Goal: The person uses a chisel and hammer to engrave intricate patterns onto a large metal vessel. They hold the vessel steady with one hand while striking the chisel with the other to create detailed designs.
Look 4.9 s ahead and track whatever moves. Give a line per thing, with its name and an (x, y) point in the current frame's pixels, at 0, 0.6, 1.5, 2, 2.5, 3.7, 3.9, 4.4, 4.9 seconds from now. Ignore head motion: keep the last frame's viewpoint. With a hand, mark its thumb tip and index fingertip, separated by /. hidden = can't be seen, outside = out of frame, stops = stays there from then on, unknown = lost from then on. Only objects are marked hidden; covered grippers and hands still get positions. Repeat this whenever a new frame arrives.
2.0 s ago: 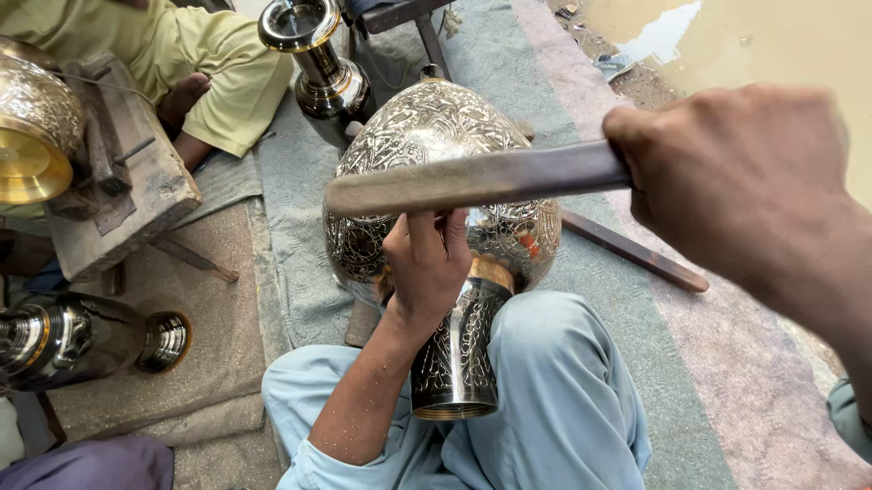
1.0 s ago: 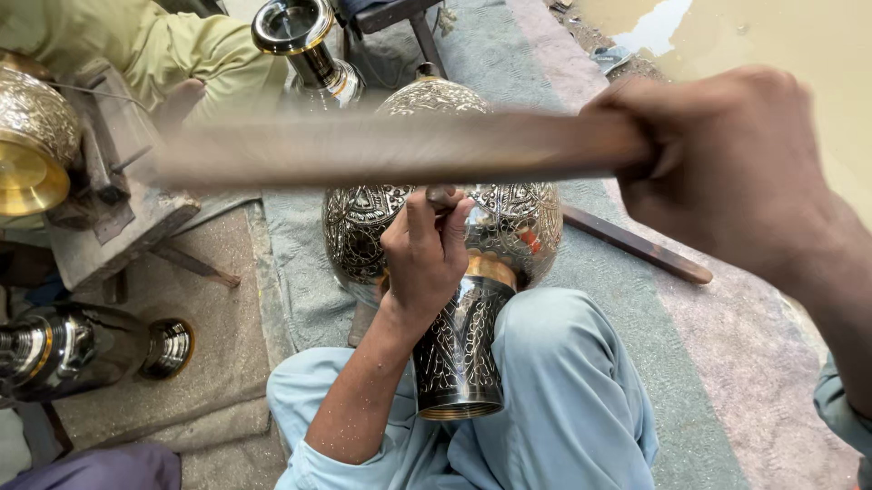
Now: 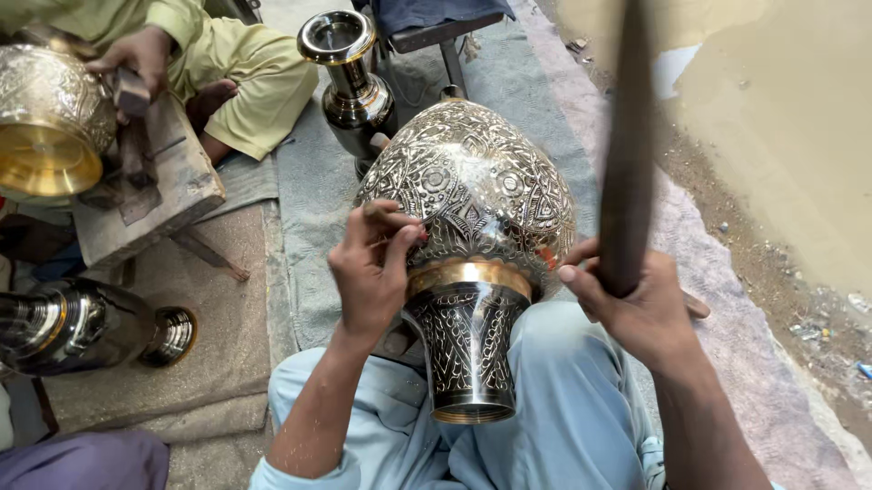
flat wooden mallet stick: (628, 150) (765, 211) (656, 191) (566, 211) (513, 216) (510, 222) (546, 218) (566, 216) (522, 224)
small metal chisel: (399, 220) (460, 232) (473, 232) (474, 228) hidden hidden (468, 224) (469, 225) (459, 229)
large engraved metal vase: (467, 231) (447, 244) (437, 236) stops
left hand: (408, 222)/(397, 208) (470, 246)/(459, 231) (477, 247)/(466, 226) (477, 244)/(469, 227) (478, 244)/(467, 224) (472, 245)/(465, 223) (475, 245)/(464, 224) (474, 246)/(463, 227) (471, 243)/(468, 210)
right hand: (569, 274)/(576, 266) (633, 278)/(649, 285) (637, 283)/(631, 259) (636, 281)/(619, 256) (629, 271)/(619, 254) (636, 257)/(629, 247) (620, 261)/(612, 251) (621, 263)/(612, 251) (617, 255)/(612, 241)

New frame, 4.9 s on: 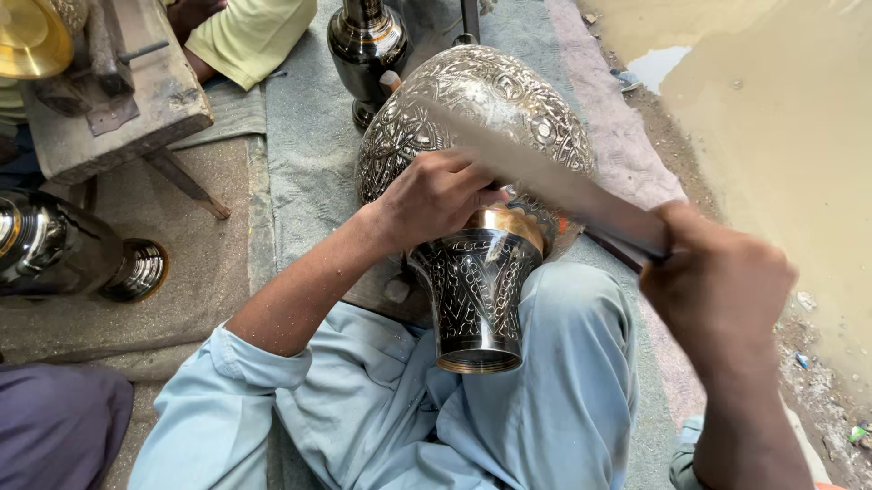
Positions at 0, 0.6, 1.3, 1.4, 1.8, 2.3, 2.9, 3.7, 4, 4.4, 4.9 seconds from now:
flat wooden mallet stick: (559, 188) (565, 147) (554, 191) (610, 169) (559, 169) (547, 185) (586, 180) (699, 156) (660, 137) (575, 153) (602, 151)
small metal chisel: (497, 184) (504, 179) (505, 185) (505, 186) (506, 184) (493, 175) (479, 165) (509, 180) stops
left hand: (506, 201)/(511, 164) (509, 197)/(505, 171) (507, 204)/(500, 182) (505, 203)/(500, 180) (508, 205)/(505, 174) (504, 208)/(503, 184) (500, 186)/(491, 168) (505, 200)/(513, 169) stops
right hand: (656, 231)/(656, 215) (677, 232)/(664, 214) (656, 248)/(653, 222) (653, 234)/(654, 218) (656, 247)/(652, 218) (653, 237)/(641, 208) (678, 249)/(678, 227) (656, 210)/(666, 198) (644, 217)/(647, 205) (657, 225)/(653, 201) (654, 218)/(650, 200)

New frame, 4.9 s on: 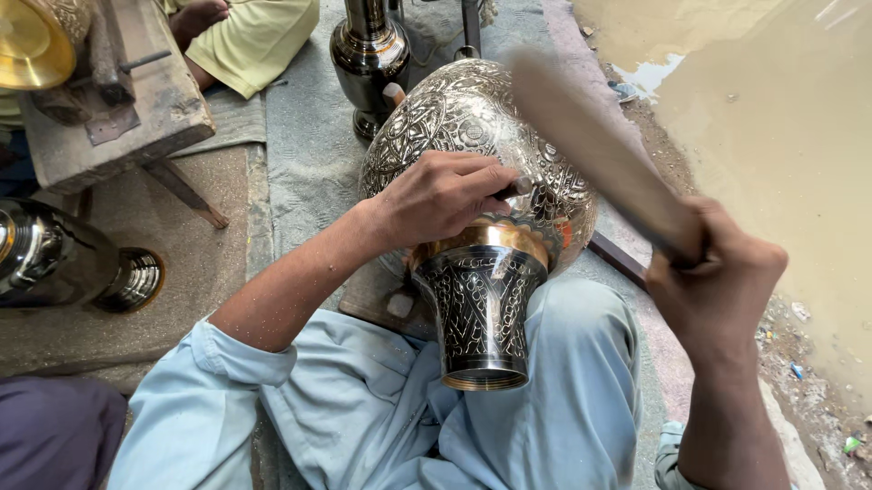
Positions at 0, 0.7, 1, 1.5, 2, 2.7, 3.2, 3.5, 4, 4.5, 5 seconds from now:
flat wooden mallet stick: (609, 163) (590, 164) (598, 162) (594, 154) (599, 142) (692, 151) (624, 186) (583, 174) (573, 175) (667, 171) (714, 170)
right hand: (660, 230)/(657, 213) (684, 234)/(686, 216) (656, 233)/(662, 208) (668, 234)/(672, 213) (664, 223)/(667, 211) (645, 243)/(645, 224) (656, 228)/(659, 214) (658, 232)/(668, 212) (660, 239)/(663, 216) (648, 245)/(645, 231) (650, 245)/(648, 235)

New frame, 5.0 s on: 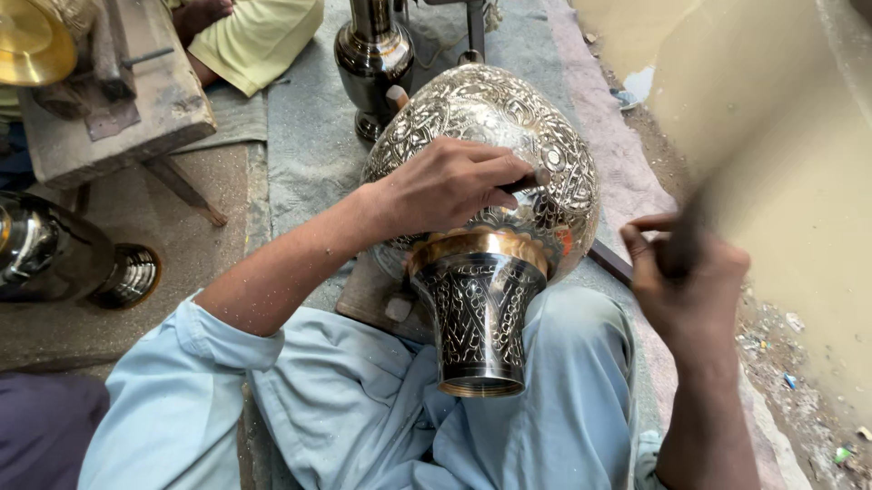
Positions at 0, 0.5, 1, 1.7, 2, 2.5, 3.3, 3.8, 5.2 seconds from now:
flat wooden mallet stick: (715, 177) (577, 180) (831, 219) (800, 179) (784, 234) (633, 219) (787, 254) (606, 181) (772, 349)
small metal chisel: (526, 181) (522, 186) (521, 174) (523, 175) (527, 174) (528, 176) (523, 172) (527, 173) (401, 125)
left hand: (512, 208)/(527, 178) (518, 203)/(528, 179) (515, 199)/(523, 167) (515, 199)/(522, 168) (514, 200)/(521, 171) (516, 201)/(526, 169) (518, 194)/(526, 168) (517, 196)/(531, 168) (427, 139)/(419, 132)
right hand: (650, 251)/(649, 241) (651, 243)/(658, 227) (759, 211)/(752, 226) (666, 207)/(675, 203) (647, 217)/(664, 216) (665, 256)/(673, 237) (677, 239)/(686, 234) (636, 222)/(656, 207) (709, 321)/(701, 299)

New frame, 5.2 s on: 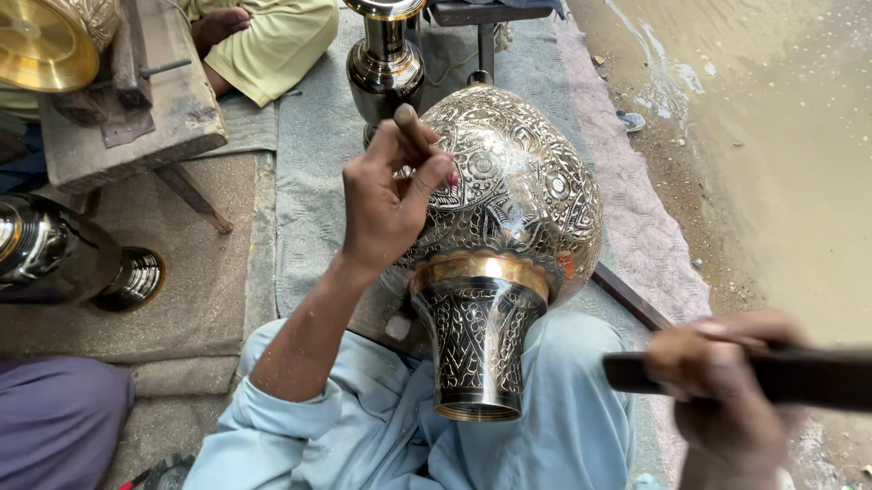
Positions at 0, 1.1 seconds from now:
flat wooden mallet stick: (777, 377) (762, 258)
small metal chisel: (417, 136) (448, 217)
left hand: (441, 151)/(433, 144) (472, 225)/(464, 212)
right hand: (714, 344)/(707, 322) (593, 333)/(611, 325)

